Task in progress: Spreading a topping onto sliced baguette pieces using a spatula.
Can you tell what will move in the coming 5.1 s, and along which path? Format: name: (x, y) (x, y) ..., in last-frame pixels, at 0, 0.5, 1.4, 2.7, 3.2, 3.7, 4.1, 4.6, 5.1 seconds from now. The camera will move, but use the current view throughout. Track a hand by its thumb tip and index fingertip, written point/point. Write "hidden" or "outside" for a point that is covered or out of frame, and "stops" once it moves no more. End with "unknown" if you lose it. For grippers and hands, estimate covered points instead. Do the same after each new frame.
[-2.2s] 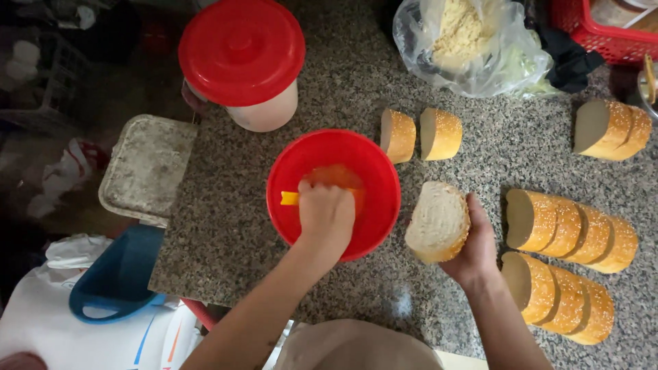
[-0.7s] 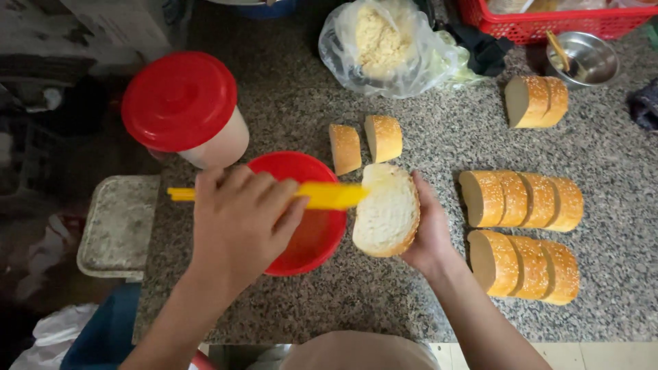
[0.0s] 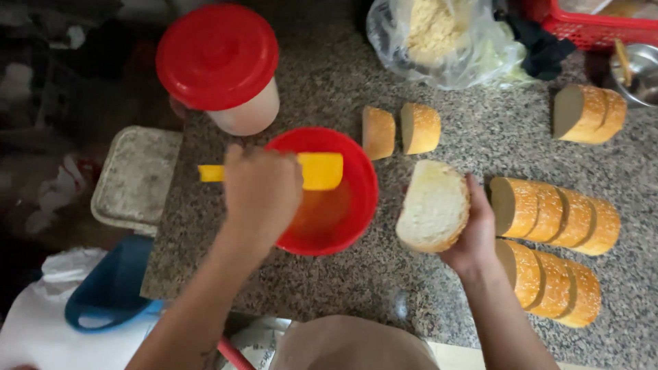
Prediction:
yellow spatula: (293, 172) (311, 192) (310, 199) (364, 186) (399, 216) (423, 169) (417, 172) (404, 196) (341, 187)
sesame baguette slice: (433, 206) (438, 210) (432, 208) (413, 198) (420, 209) (422, 232) (426, 231) (434, 227) (464, 217)
left hand: (291, 164)/(284, 179) (329, 199)/(332, 205) (322, 204)/(327, 208) (370, 183)/(366, 178) (402, 218)/(401, 207) (444, 156)/(433, 153) (428, 166)/(428, 155) (413, 194)/(406, 188) (352, 183)/(338, 183)
right hand: (475, 171)/(437, 169) (478, 183)/(436, 178) (473, 186)/(436, 184) (460, 168)/(415, 163) (449, 171)/(404, 178) (437, 183)/(411, 192) (447, 181)/(419, 197) (454, 181)/(420, 197) (501, 180)/(457, 184)

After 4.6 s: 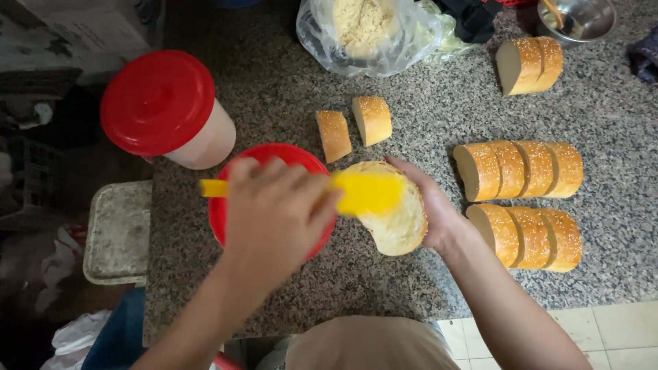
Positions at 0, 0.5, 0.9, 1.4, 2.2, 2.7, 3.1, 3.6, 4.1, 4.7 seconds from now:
yellow spatula: (327, 191) (276, 197) (270, 197) (258, 199) (269, 209) (279, 213) (268, 210) (300, 191) (278, 186) (267, 187)
sesame baguette slice: (389, 211) (416, 193) (428, 170) (415, 195) (397, 185) (382, 197) (382, 197) (355, 208) (363, 217) (371, 213)
left hand: (335, 188)/(328, 183) (285, 191)/(274, 194) (293, 192)/(277, 193) (278, 193)/(262, 192) (290, 216)/(286, 228) (287, 212)/(292, 215) (266, 208)/(273, 209) (304, 191)/(304, 185) (287, 175)/(277, 187) (277, 180)/(270, 184)
right hand: (394, 162)/(370, 185) (438, 150)/(403, 164) (428, 160)/(466, 148) (404, 221)/(442, 180) (422, 160)/(403, 155) (408, 160)/(379, 170) (411, 159)/(381, 164) (389, 161)/(354, 169) (384, 169)/(353, 178) (390, 168)/(359, 177)

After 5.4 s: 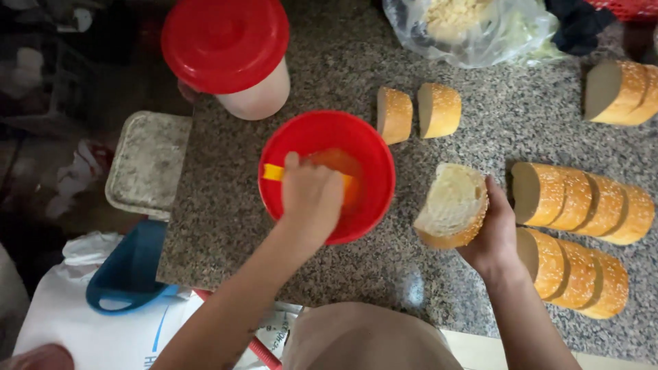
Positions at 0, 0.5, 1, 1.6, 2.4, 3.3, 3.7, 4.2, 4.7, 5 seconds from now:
yellow spatula: (314, 180) (321, 188) (324, 180) (348, 205) (437, 193) (475, 249) (474, 253) (462, 244) (450, 207) (415, 189)
sesame baguette slice: (451, 206) (444, 201) (440, 192) (451, 185) (440, 235) (621, 274) outside (629, 298) (638, 297) (638, 297)
left hand: (325, 185)/(327, 192) (334, 194)/(337, 200) (321, 181)/(323, 185) (335, 211)/(357, 190) (455, 187)/(443, 186) (490, 255)/(472, 245) (494, 262)/(467, 254) (482, 253)/(452, 246) (460, 221)/(444, 207) (419, 199)/(406, 187)
right hand: (494, 176)/(460, 174) (486, 177)/(449, 171) (486, 170)/(446, 163) (485, 158)/(444, 150) (451, 180)/(422, 193) outside/(636, 235) outside (643, 270)/(619, 257) outside (614, 114)/(643, 104)

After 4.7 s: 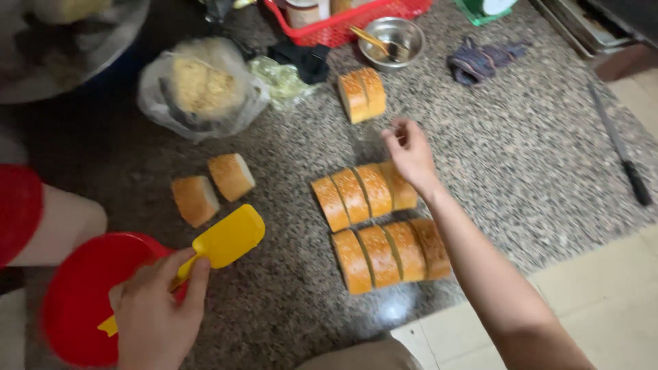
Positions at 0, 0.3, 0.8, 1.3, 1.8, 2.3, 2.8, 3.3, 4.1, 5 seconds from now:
yellow spatula: (191, 261) (177, 257) (169, 232) (121, 258) (40, 334) (16, 284) (143, 283) (141, 287) (62, 273) (21, 263)
sesame baguette slice: (353, 98) (353, 92) (312, 94) (287, 105) (223, 229) (222, 259) (235, 245) (234, 246) (190, 262) (210, 269)
left hand: (202, 269)/(193, 262) (180, 265)/(171, 259) (175, 238)/(168, 232) (117, 262)/(113, 266) (26, 342)/(47, 347) (6, 286)/(24, 290) (150, 282)/(165, 283) (148, 297)/(147, 292) (57, 269)/(75, 257) (25, 249)/(16, 251)
right hand: (386, 133)/(392, 126) (354, 112)/(372, 96) (294, 107)/(325, 75) (279, 99)/(300, 65) (217, 190)/(203, 207) (216, 218)/(206, 236) (237, 207)/(229, 221) (239, 208)/(230, 218) (197, 212)/(186, 230) (208, 222)/(195, 239)

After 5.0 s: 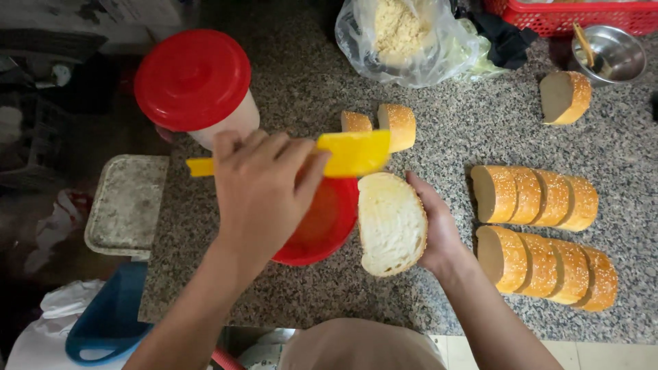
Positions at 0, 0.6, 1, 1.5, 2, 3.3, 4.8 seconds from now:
yellow spatula: (308, 158) (285, 203) (294, 208) (294, 203) (330, 214) (366, 207) (292, 195)
sesame baguette slice: (392, 224) (416, 207) (411, 203) (404, 201) (400, 189) (405, 214) (432, 217)
left hand: (317, 147)/(308, 145) (289, 205)/(294, 213) (306, 215)/(313, 221) (294, 202)/(295, 204) (338, 219)/(334, 200) (379, 208)/(364, 207) (307, 191)/(293, 194)
right hand: (414, 178)/(380, 188) (450, 175)/(418, 178) (441, 173)/(404, 177) (446, 173)/(404, 176) (434, 163)/(397, 162) (419, 172)/(394, 191) (424, 244)/(470, 211)

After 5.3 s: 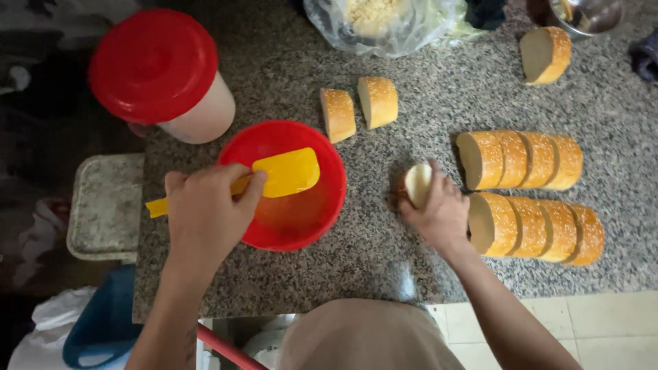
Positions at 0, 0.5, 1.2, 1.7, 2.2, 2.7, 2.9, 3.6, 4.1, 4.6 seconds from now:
yellow spatula: (245, 183) (277, 189) (287, 196) (282, 158) (287, 185) (309, 177) (284, 157) (272, 194) (281, 198) (279, 194)
sesame baguette slice: (416, 186) (407, 181) (396, 189) (376, 180) (394, 184) (379, 204) (383, 198) (398, 195) (394, 194) (395, 183)
left hand: (260, 175)/(249, 181) (288, 190)/(294, 198) (290, 200)/(286, 200) (282, 155)/(280, 153) (281, 189)/(290, 166) (318, 171)/(304, 180) (291, 150)/(289, 160) (283, 195)/(288, 204) (295, 202)/(299, 205) (279, 193)/(281, 197)
right hand: (402, 203)/(433, 160) (443, 144)/(412, 147) (428, 156)/(396, 160) (414, 146)/(375, 146) (427, 148)/(385, 146) (407, 156)/(370, 157) (415, 154)/(379, 158) (427, 161)/(395, 166) (424, 164)/(395, 170) (432, 153)/(397, 153)

